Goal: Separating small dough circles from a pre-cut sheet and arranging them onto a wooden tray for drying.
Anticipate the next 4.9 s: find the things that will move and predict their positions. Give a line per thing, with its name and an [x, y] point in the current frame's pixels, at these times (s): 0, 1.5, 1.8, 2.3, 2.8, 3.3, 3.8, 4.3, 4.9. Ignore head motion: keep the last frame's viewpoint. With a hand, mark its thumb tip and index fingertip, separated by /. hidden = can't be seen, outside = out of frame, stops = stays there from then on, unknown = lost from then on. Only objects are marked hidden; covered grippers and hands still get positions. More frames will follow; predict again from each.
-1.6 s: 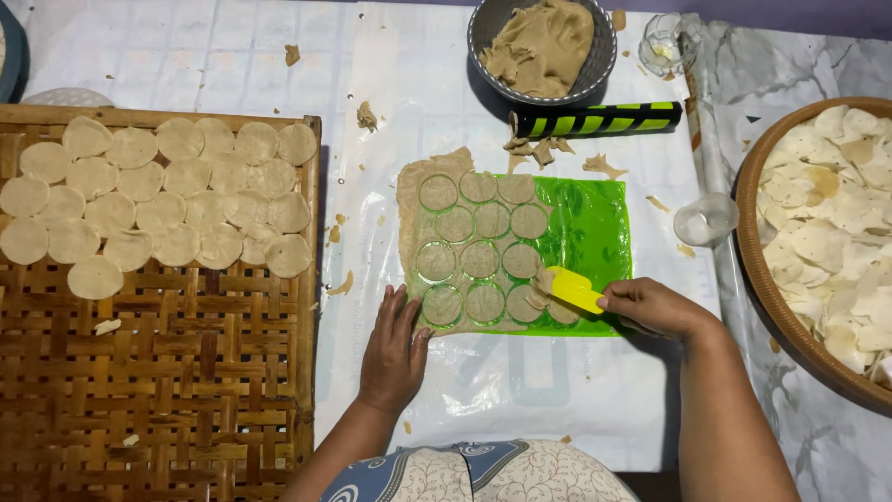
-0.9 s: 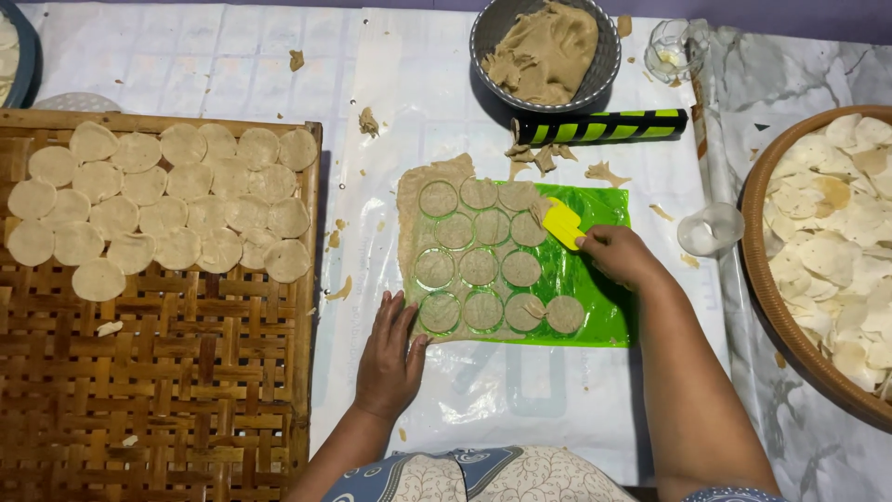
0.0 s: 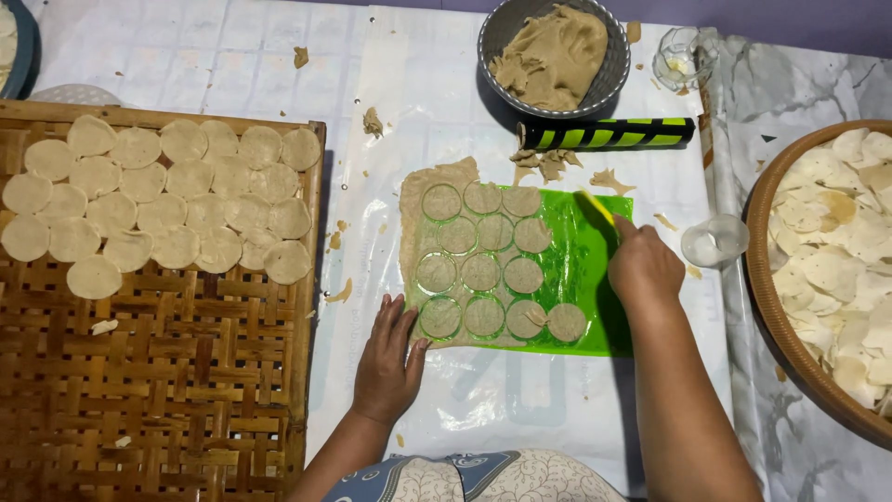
yellow spatula: [596, 209] [468, 291] [466, 298] [497, 295] [501, 298] [516, 297] [578, 228] [555, 217] [444, 283]
dough circle: [532, 236] [440, 290] [351, 295] [40, 293] [56, 277] [64, 274] stops
dough circle: [521, 201] [521, 201] [521, 201] [521, 201] [521, 201] [521, 201] [521, 201] [528, 206] [403, 280]
left hand: [423, 341]/[414, 311] [420, 297]/[423, 289] [342, 302]/[339, 293] [26, 293]/[19, 284] [25, 287]/[26, 280] [40, 290]/outside [307, 303]/[279, 270] [367, 323]/[356, 284] [394, 293]/[405, 278]
right hand: [629, 245]/[619, 220] [495, 331]/[499, 345] [497, 336]/[502, 350] [524, 333]/[524, 350] [526, 337]/[527, 354] [542, 338]/[541, 355] [567, 265]/[569, 274] [565, 247]/[556, 252] [470, 323]/[468, 336]

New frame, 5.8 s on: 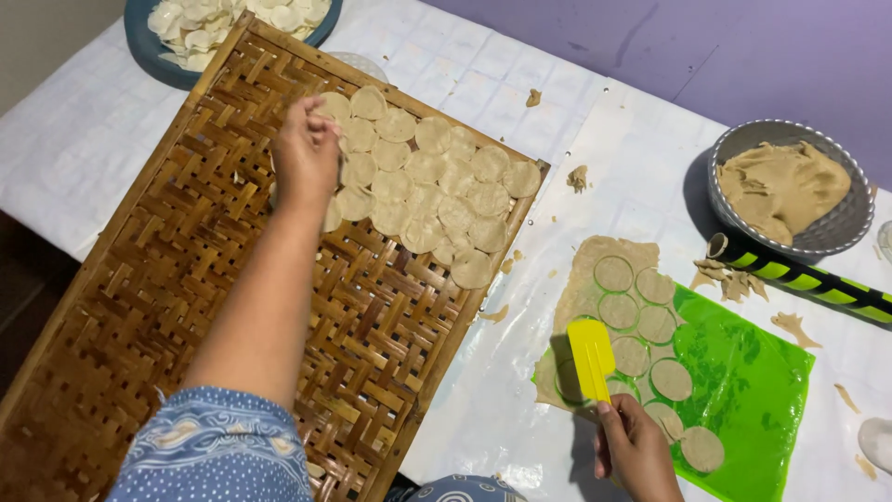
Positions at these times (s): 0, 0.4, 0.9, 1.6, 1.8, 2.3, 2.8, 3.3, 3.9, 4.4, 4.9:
yellow spatula: [591, 357] [618, 379] [650, 370] [765, 470] [749, 462] [742, 471] [664, 413] [640, 397] [647, 399] [751, 416] [706, 400]
dough circle: [330, 110] [355, 78] [339, 80] stops
dough circle: [701, 449] [701, 449] [701, 449] [701, 449] [701, 449] [724, 454] [634, 401] [506, 333] [424, 270] stops
left hand: [332, 133]/[323, 101] [334, 75]/[331, 44] [301, 66]/[320, 75] [551, 367]/[561, 338] [551, 375]/[563, 349] [558, 368]/[568, 342] [606, 393]/[611, 384] [507, 348]/[509, 334] [406, 266]/[401, 237] [395, 260]/[385, 236] [434, 287]/[428, 261]
right hand: [604, 407]/[594, 419] [627, 433]/[619, 439] [654, 424]/[643, 435] outside outside outside [677, 464]/[667, 484] [657, 447]/[651, 467] [664, 451]/[656, 470] [753, 465]/[741, 478] [717, 435]/[715, 461]

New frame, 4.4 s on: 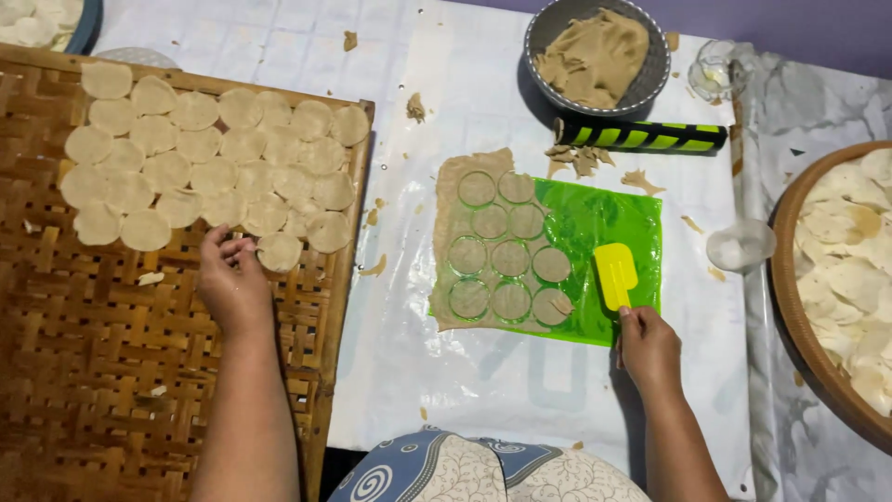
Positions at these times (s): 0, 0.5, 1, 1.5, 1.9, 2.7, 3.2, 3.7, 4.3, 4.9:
yellow spatula: [615, 275] [585, 276] [521, 300] [485, 299] [497, 300] [507, 299] [525, 297] [610, 312] [600, 314] [615, 304]
dough circle: [552, 265] [559, 267] [490, 295] [454, 301] [275, 267] [243, 249] [238, 251] [244, 245] stops
left hand: [250, 250]/[226, 228] [287, 261]/[269, 237] [456, 289]/[463, 271] [436, 301]/[435, 295] [265, 267]/[262, 260] [225, 243]/[226, 237] [207, 256]/[206, 248] [291, 265]/[249, 228] [437, 319]/[439, 298] [432, 312]/[439, 295]
right hand: [624, 314]/[621, 329] [599, 302]/[605, 324] [548, 335]/[553, 355] [510, 334]/[520, 344] [524, 334]/[531, 353] [533, 333]/[536, 351] [550, 334]/[554, 355] [627, 351]/[625, 369] [619, 353]/[626, 362] [630, 344]/[634, 354]

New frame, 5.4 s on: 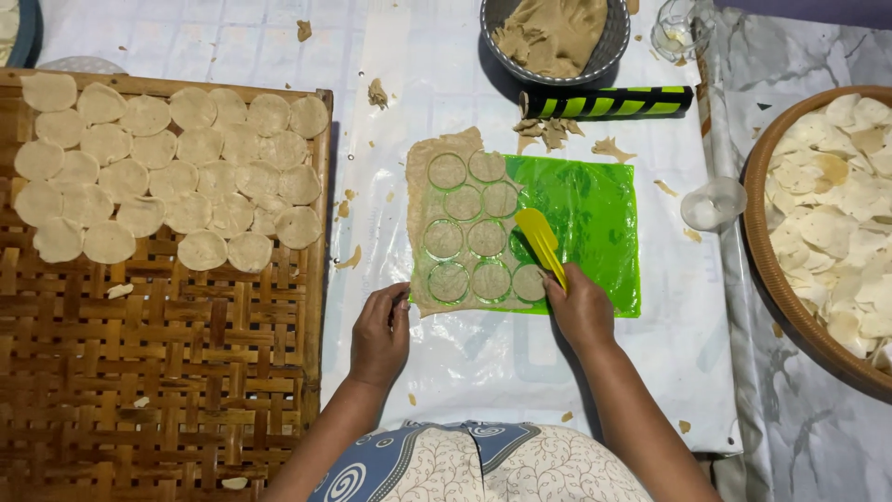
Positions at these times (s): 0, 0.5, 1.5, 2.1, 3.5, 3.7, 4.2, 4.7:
yellow spatula: [539, 240] [547, 231] [566, 286] [527, 292] [490, 228] [495, 226] [470, 243] [458, 253]
dough circle: [528, 283] [528, 283] [528, 283] [507, 290] [449, 304] [458, 305] [453, 326] [392, 321]
left hand: [402, 302]/[407, 286] [401, 303]/[407, 288] [400, 306]/[408, 291] [412, 293]/[423, 275] [418, 304]/[442, 301] [438, 321]/[451, 305] [396, 296]/[441, 312] [355, 303]/[384, 313]
right hand: [545, 284]/[559, 283] [554, 277]/[561, 275] [580, 322]/[582, 335] [551, 329]/[550, 347] [482, 295]/[464, 289] [485, 294]/[468, 289] [476, 305]/[462, 310] [472, 312]/[461, 302]

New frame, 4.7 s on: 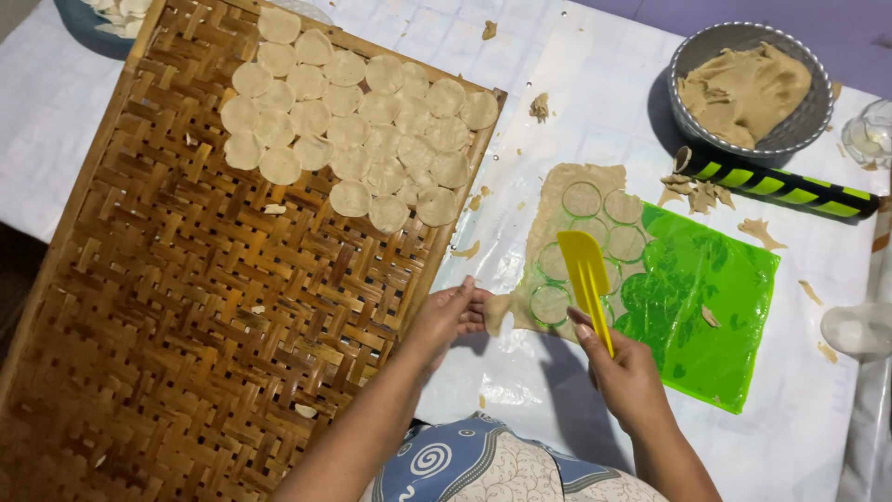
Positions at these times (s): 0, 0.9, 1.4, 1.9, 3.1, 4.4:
yellow spatula: [585, 272] [623, 282] [716, 304] [650, 294] [666, 263] [664, 303]
dough circle: [496, 312] [360, 235] stops
dough scrap: hidden hidden [633, 270] [631, 272] [656, 239] hidden
left hand: [471, 283]/[490, 302] [334, 212]/[339, 219] [401, 248]/[407, 234] [497, 299]/[508, 307] stops
right hand: [582, 332]/[569, 319] [609, 341]/[588, 334] [713, 364]/[706, 362] [668, 335]/[658, 337] [677, 300]/[665, 306] [678, 351]/[680, 336]

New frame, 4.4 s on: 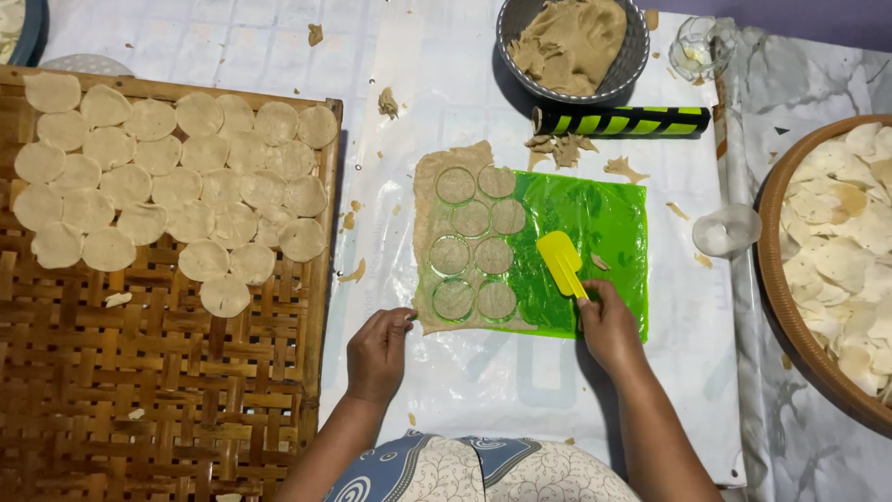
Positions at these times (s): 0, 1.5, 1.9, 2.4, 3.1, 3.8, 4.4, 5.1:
yellow spatula: [562, 262] [449, 285] [459, 281] [471, 283] [572, 255] [549, 255] [520, 268] [455, 294]
dough circle: [507, 216] [415, 283] [335, 292] [171, 257] stops
dough circle: [492, 255] [492, 255] [492, 255] [492, 255] [492, 255] [492, 255] [499, 256] [384, 294]
left hand: [399, 313]/[417, 317] [394, 277]/[400, 269] [318, 285]/[319, 281] [156, 247]/[160, 242] [128, 278]/[116, 268] [420, 318]/[425, 313] [399, 305]/[411, 305] [378, 296]/[377, 285]
right hand: [585, 304]/[584, 288] [487, 326]/[470, 295] [495, 320]/[484, 291] [505, 321]/[493, 293] [591, 303]/[587, 275] [561, 297]/[562, 271] [540, 308]/[534, 285] [491, 337]/[479, 306]

